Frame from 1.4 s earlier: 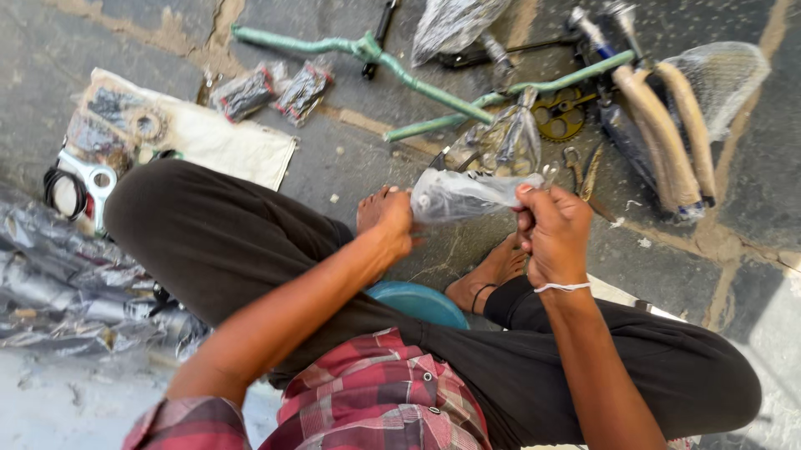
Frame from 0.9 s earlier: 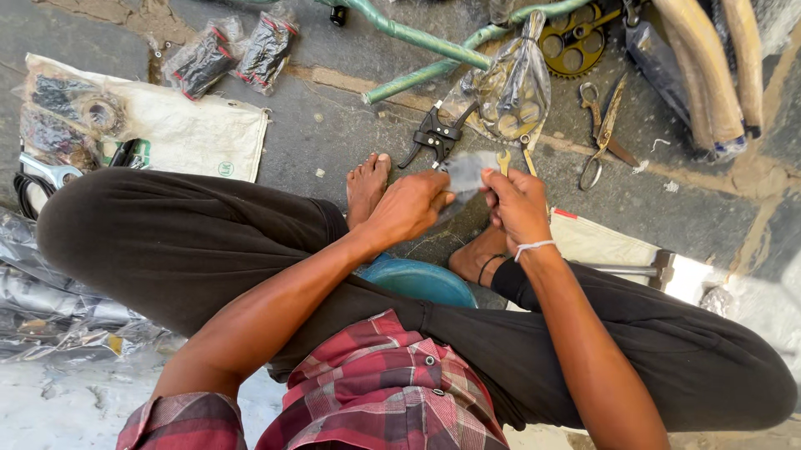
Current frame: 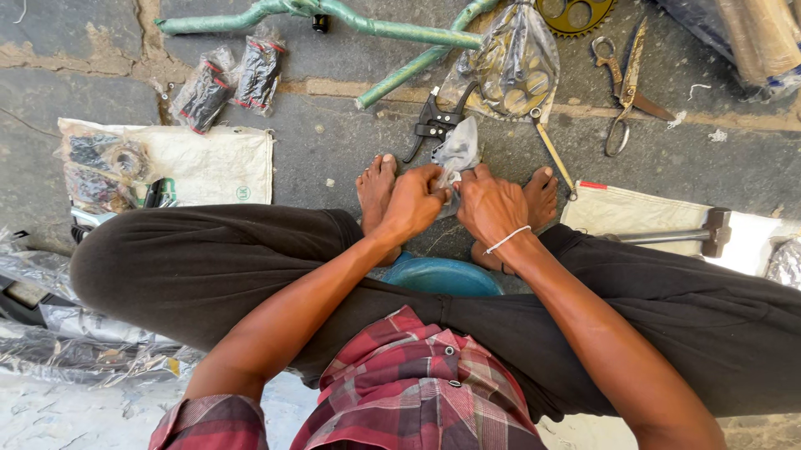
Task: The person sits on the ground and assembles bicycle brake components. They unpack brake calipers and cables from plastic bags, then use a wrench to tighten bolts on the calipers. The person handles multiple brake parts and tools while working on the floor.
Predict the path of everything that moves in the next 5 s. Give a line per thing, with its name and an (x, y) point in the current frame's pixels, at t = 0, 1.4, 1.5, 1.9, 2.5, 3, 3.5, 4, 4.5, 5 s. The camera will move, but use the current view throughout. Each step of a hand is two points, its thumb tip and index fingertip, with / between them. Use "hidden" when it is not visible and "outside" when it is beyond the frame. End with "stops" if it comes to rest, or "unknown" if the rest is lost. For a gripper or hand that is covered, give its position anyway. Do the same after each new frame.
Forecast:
clear plastic bag: (457, 153) (457, 150) (465, 152) (476, 171) (428, 130) (425, 129) (438, 133) (429, 161) (454, 121) (484, 148)
small open-ended wrench: hidden hidden hidden hidden (498, 152) (468, 149) (461, 162) (503, 159) (516, 172) (563, 98)
coiled black brake cable: hidden hidden hidden (454, 214) (403, 152) (404, 167) (405, 187) (407, 212) (407, 212) hidden
left hand: (444, 188)/(439, 181) (439, 210)/(434, 195) (444, 210)/(431, 201) (438, 224)/(425, 215) (425, 182)/(427, 137) (436, 180)/(445, 173) (419, 160)/(428, 146) (330, 107)/(337, 108) (379, 99)/(388, 104) (412, 120)/(423, 132)
right hand: (461, 188)/(472, 187) (484, 141)/(494, 151) (506, 128)/(512, 138) (537, 121)/(547, 142) (480, 148)/(494, 153) (450, 155)/(462, 147) (452, 172)/(455, 164) (485, 156)/(502, 176) (535, 101)/(528, 132) (541, 88)/(525, 110)

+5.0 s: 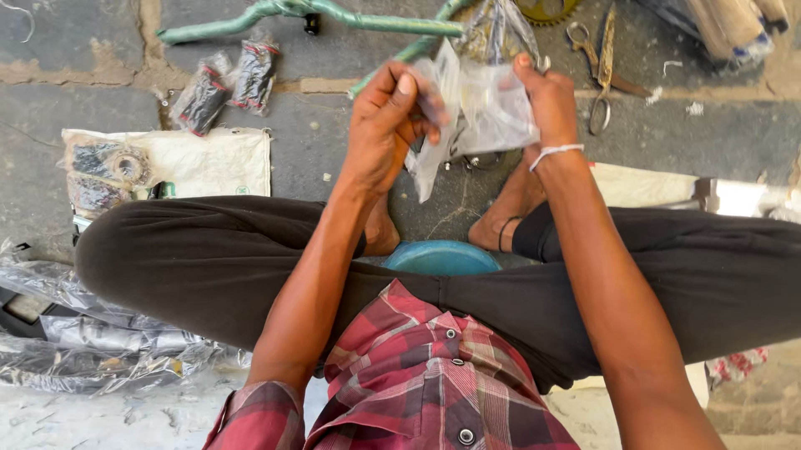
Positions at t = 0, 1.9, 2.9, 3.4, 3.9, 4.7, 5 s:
small open-ended wrench: (543, 65) hidden hidden hidden hidden (698, 8) (706, 22)
coiled black brake cable: hidden (418, 145) (249, 308) (287, 333) (266, 352) hidden hidden
black brake caliper: (476, 161) (476, 161) (476, 161) (476, 161) (476, 161) (500, 153) (513, 136)
left hand: (403, 80)/(414, 93) (403, 134)/(388, 110) (254, 295)/(253, 272) (284, 322)/(289, 304) (210, 275)/(186, 270) (475, 162)/(493, 146) (474, 175)/(478, 166)
right hand: (522, 57)/(509, 81) outside unknown

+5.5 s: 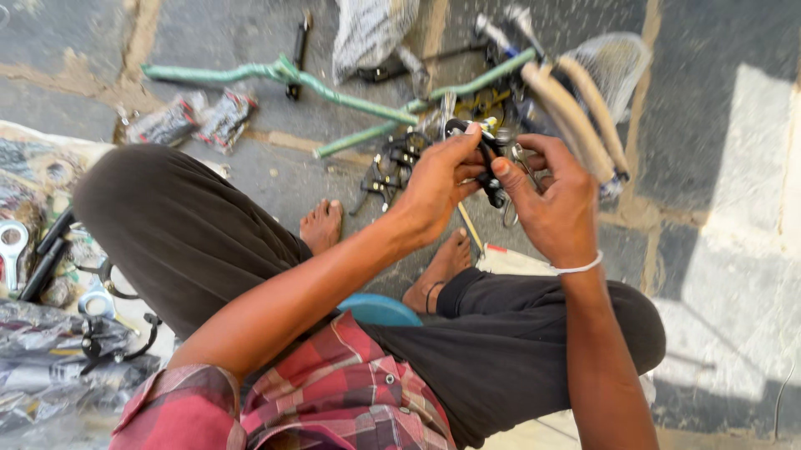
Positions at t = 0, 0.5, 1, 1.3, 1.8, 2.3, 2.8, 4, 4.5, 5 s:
small open-ended wrench: (579, 88) (594, 8) (561, 31) (550, 42) (537, 76) (522, 84) (508, 88) (511, 96) (507, 98) (481, 102)
black brake caliper: (486, 156) (501, 38) (493, 41) (487, 71) (425, 62) (430, 83) (451, 128) (458, 137) (448, 128) (446, 129)
left hand: (472, 133)/(488, 152) outside outside/(508, 42) (435, 12)/(518, 51) (419, 47)/(446, 73) (444, 84)/(455, 80) (467, 147)/(453, 112) (468, 167)/(455, 120) (462, 155)/(448, 117) (461, 142)/(442, 125)
right hand: (500, 159)/(521, 143) (566, 23)/(563, 47) (550, 35)/(536, 49) (535, 51)/(523, 64) (526, 84)/(538, 91) (507, 87)/(516, 92) (501, 98)/(506, 92) (497, 95)/(516, 118) (496, 98)/(519, 127) (508, 97)/(491, 100)

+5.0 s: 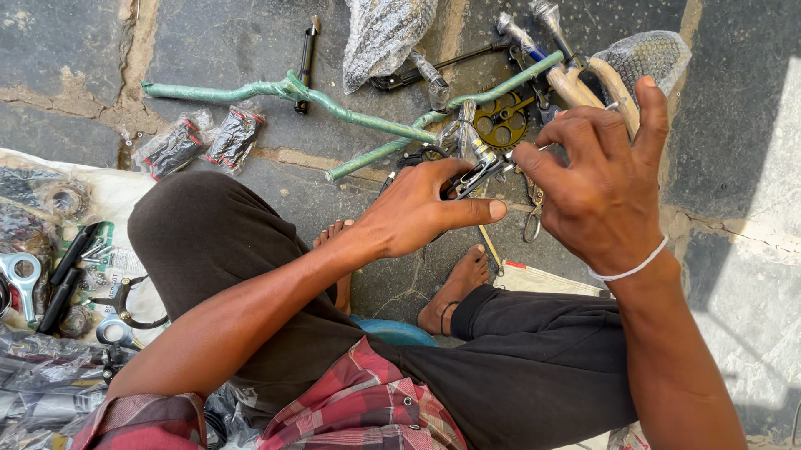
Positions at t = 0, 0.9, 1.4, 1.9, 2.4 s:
small open-ended wrench: (516, 157) (501, 172) (539, 138) (505, 198) (537, 168)
black brake caliper: (473, 179) (461, 186) (448, 148) (448, 126) (478, 216)
left hand: (495, 213)/(468, 172) (474, 221)/(467, 183) (461, 185)/(465, 164) (455, 194)/(467, 110) (468, 160)/(492, 177)
right hand: (546, 154)/(527, 156) (527, 164)/(513, 163) (558, 148)/(554, 145) (519, 152)/(479, 172) (513, 198)/(505, 189)

